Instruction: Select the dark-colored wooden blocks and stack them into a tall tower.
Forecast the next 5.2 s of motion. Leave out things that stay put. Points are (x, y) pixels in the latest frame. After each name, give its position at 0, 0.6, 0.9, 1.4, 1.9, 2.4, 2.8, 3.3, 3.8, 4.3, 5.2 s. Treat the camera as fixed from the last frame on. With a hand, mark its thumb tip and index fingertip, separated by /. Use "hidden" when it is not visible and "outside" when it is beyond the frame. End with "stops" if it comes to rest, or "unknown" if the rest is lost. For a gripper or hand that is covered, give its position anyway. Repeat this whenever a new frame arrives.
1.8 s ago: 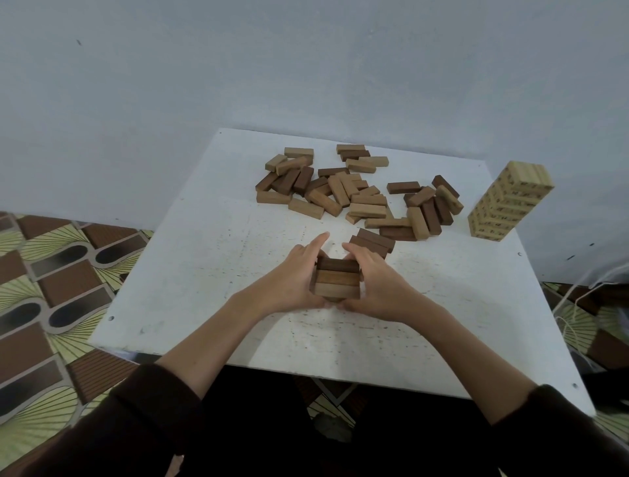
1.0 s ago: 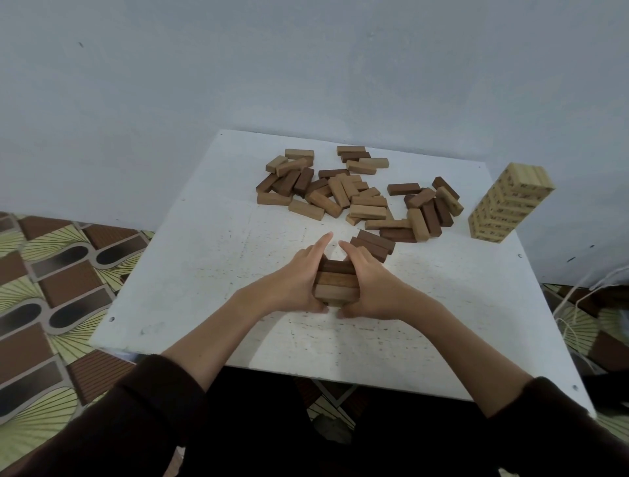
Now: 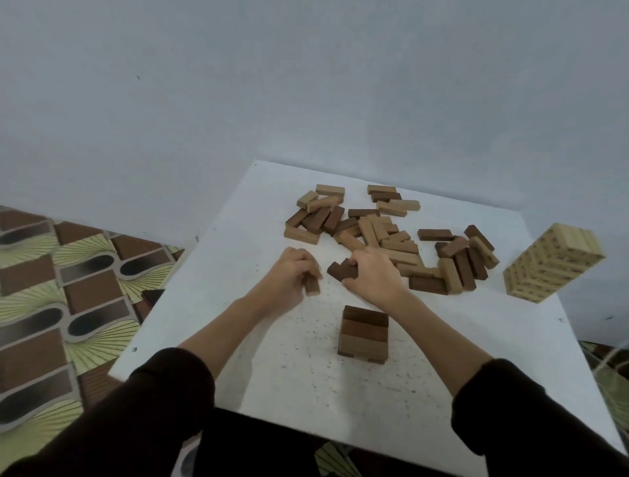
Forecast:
light brown wooden block: (311, 283) (307, 274) (304, 275) (304, 275) (316, 267) (351, 318) (350, 323) stops
dark brown wooden block: (338, 271) (319, 272) (318, 275) (318, 276) (330, 269) (367, 323) (367, 327) stops
dark brown wooden block: (350, 267) (331, 269) (330, 274) (330, 274) (343, 268) (383, 323) (383, 330) stops
left hand: (299, 279)/(318, 277) (325, 294)/(305, 240) (321, 301)/(316, 239) (321, 300)/(315, 240) (329, 288)/(322, 224) (365, 346)/(369, 266) (359, 359)/(359, 272) (364, 359)/(360, 272) (368, 356)/(362, 274) (361, 365)/(341, 280) (358, 369)/(345, 277)
right hand: (343, 276)/(351, 264) (328, 285)/(324, 246) (321, 298)/(320, 244) (319, 298)/(319, 245) (329, 287)/(329, 234) (359, 342)/(364, 279) (363, 361)/(374, 283) (360, 358)/(369, 284) (357, 352)/(370, 284) (351, 361)/(394, 294) (355, 369)/(391, 289)

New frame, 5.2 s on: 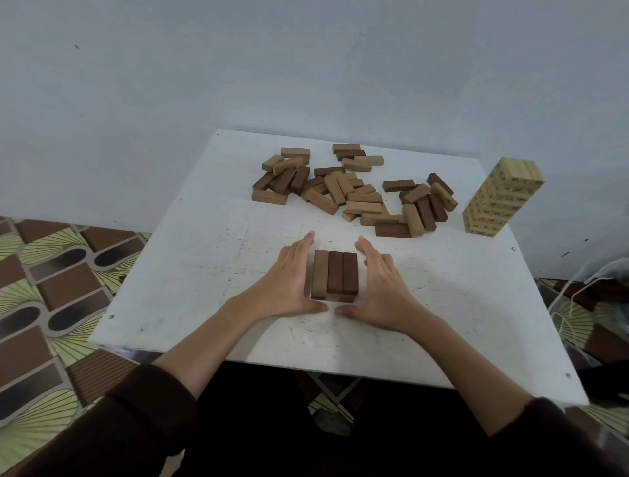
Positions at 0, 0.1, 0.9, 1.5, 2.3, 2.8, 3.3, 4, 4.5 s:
tan wooden block: (269, 197) (269, 197) (269, 197) (269, 197) (273, 204) hidden hidden (272, 211) (287, 216)
medium brown wooden block: (320, 201) (320, 201) (320, 201) (320, 201) (312, 198) (282, 208) (279, 210) (278, 215) (284, 220)
dark reddish wooden block: (300, 179) (300, 179) (300, 179) (300, 179) (300, 179) (298, 181) (297, 196) (288, 224) (287, 233)
left hand: (332, 309)/(313, 228) (330, 308)/(322, 224) (326, 301)/(335, 223) (325, 313)/(328, 218) (265, 212)/(279, 202) (284, 218)/(283, 196) (281, 222)/(279, 207) (286, 231)/(265, 189) (287, 240)/(272, 190)
right hand: (328, 310)/(358, 234) (331, 308)/(351, 228) (329, 298)/(335, 222) (322, 302)/(342, 219) (328, 208)/(321, 207) (305, 183)/(291, 182) (293, 202)/(288, 177) (294, 227)/(287, 194) (293, 239)/(291, 197)

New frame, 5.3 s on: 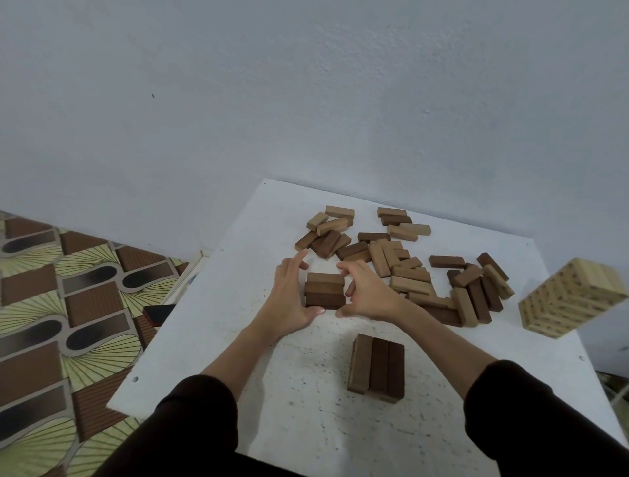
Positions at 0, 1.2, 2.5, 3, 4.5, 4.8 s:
tan wooden block: (325, 278) (326, 278) (385, 346) stops
medium brown wooden block: (324, 288) (326, 288) (382, 356) stops
dark reddish wooden block: (324, 300) (326, 299) (379, 373) stops
left hand: (323, 308)/(305, 251) (326, 310)/(307, 251) (377, 400)/(373, 305) (382, 400)/(385, 305) (379, 400)/(357, 317) (370, 397)/(349, 315)
right hand: (333, 313)/(335, 263) (332, 314)/(332, 259) (377, 398)/(386, 316) (366, 395)/(377, 309) (360, 396)/(407, 330) (365, 401)/(416, 333)

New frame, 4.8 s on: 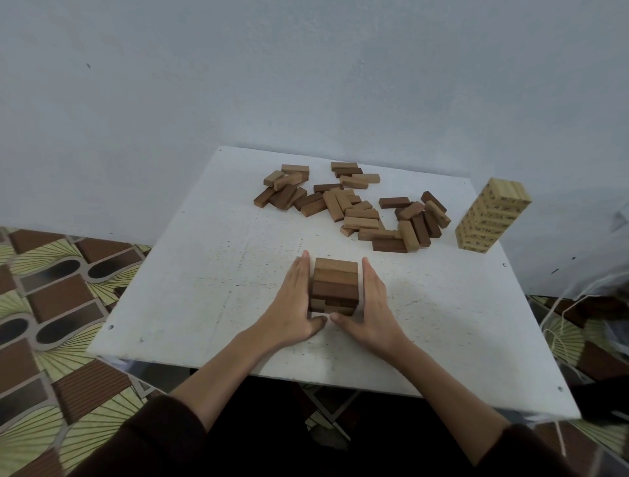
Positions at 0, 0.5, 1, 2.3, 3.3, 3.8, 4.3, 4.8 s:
left hand: (331, 314)/(306, 248) (333, 317)/(309, 250) (330, 316)/(340, 230) (324, 314)/(340, 227) (324, 318)/(314, 249) (325, 315)/(312, 251) (326, 314)/(312, 253) (284, 274)/(290, 238)
right hand: (323, 311)/(365, 256) (316, 319)/(360, 259) (330, 310)/(333, 230) (331, 314)/(332, 232) (322, 310)/(360, 256) (321, 315)/(354, 261) (319, 315)/(353, 262) (365, 246)/(365, 234)

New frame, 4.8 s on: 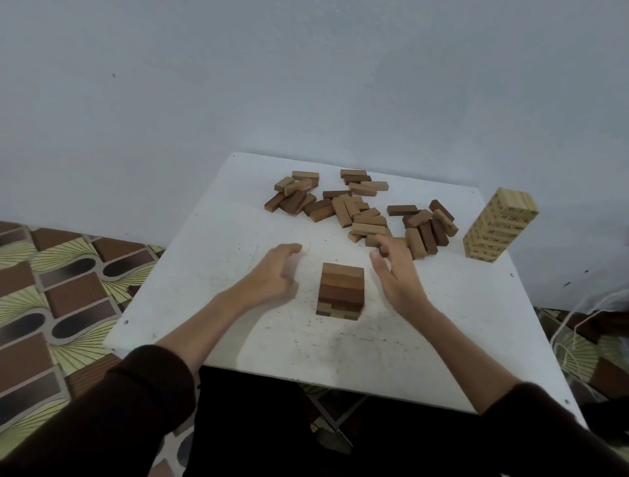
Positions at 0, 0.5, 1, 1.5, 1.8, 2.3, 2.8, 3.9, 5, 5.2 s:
dark brown wooden block: (294, 202) (297, 195) (291, 215) (286, 230) (285, 229) (287, 229) (325, 244) (329, 276) stops
dark brown wooden block: (317, 206) (312, 203) (301, 223) (298, 229) (296, 231) (299, 231) (339, 246) (344, 278) stops
medium brown wooden block: (322, 213) (317, 212) (311, 228) (309, 227) (307, 228) (310, 228) (353, 246) (358, 279) stops
left hand: (292, 277)/(298, 242) (299, 209)/(294, 189) (290, 226)/(294, 219) (303, 252)/(292, 211) (301, 250)/(297, 210) (302, 251)/(294, 206) (340, 270)/(336, 203) (342, 305)/(337, 231) (312, 255)/(314, 249) (312, 252)/(323, 250)
right hand: (371, 251)/(372, 240) (332, 214)/(317, 212) (328, 229)/(303, 230) (300, 251)/(301, 204) (298, 249)/(294, 205) (300, 248)/(295, 203) (338, 267)/(341, 208) (340, 303)/(351, 234) (360, 255)/(369, 238) (375, 259)/(354, 258)

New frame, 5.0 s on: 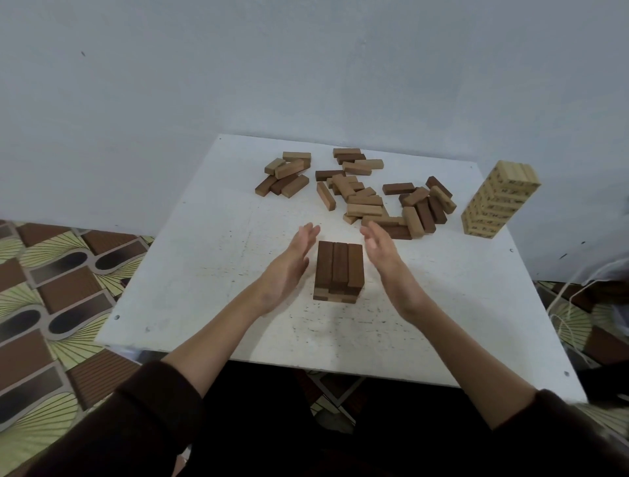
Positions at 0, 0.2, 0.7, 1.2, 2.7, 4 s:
dark brown wooden block: (283, 184) (283, 184) (283, 184) (283, 184) (287, 194) (304, 205)
medium brown wooden block: (295, 186) (295, 186) (295, 186) (295, 186) (299, 199) (304, 215)
light brown wooden block: (325, 196) (325, 196) (325, 196) (325, 196) (308, 211) (305, 228)
left hand: (306, 240)/(309, 234) (306, 238)/(318, 235) (309, 239)/(319, 236) (310, 238)/(320, 236) (316, 217)/(298, 209) (304, 230)/(288, 190)
right hand: (357, 239)/(365, 220) (372, 242)/(350, 241) (368, 246)/(340, 246) (366, 243)/(337, 252) (314, 201)/(309, 196) (310, 230)/(308, 194)

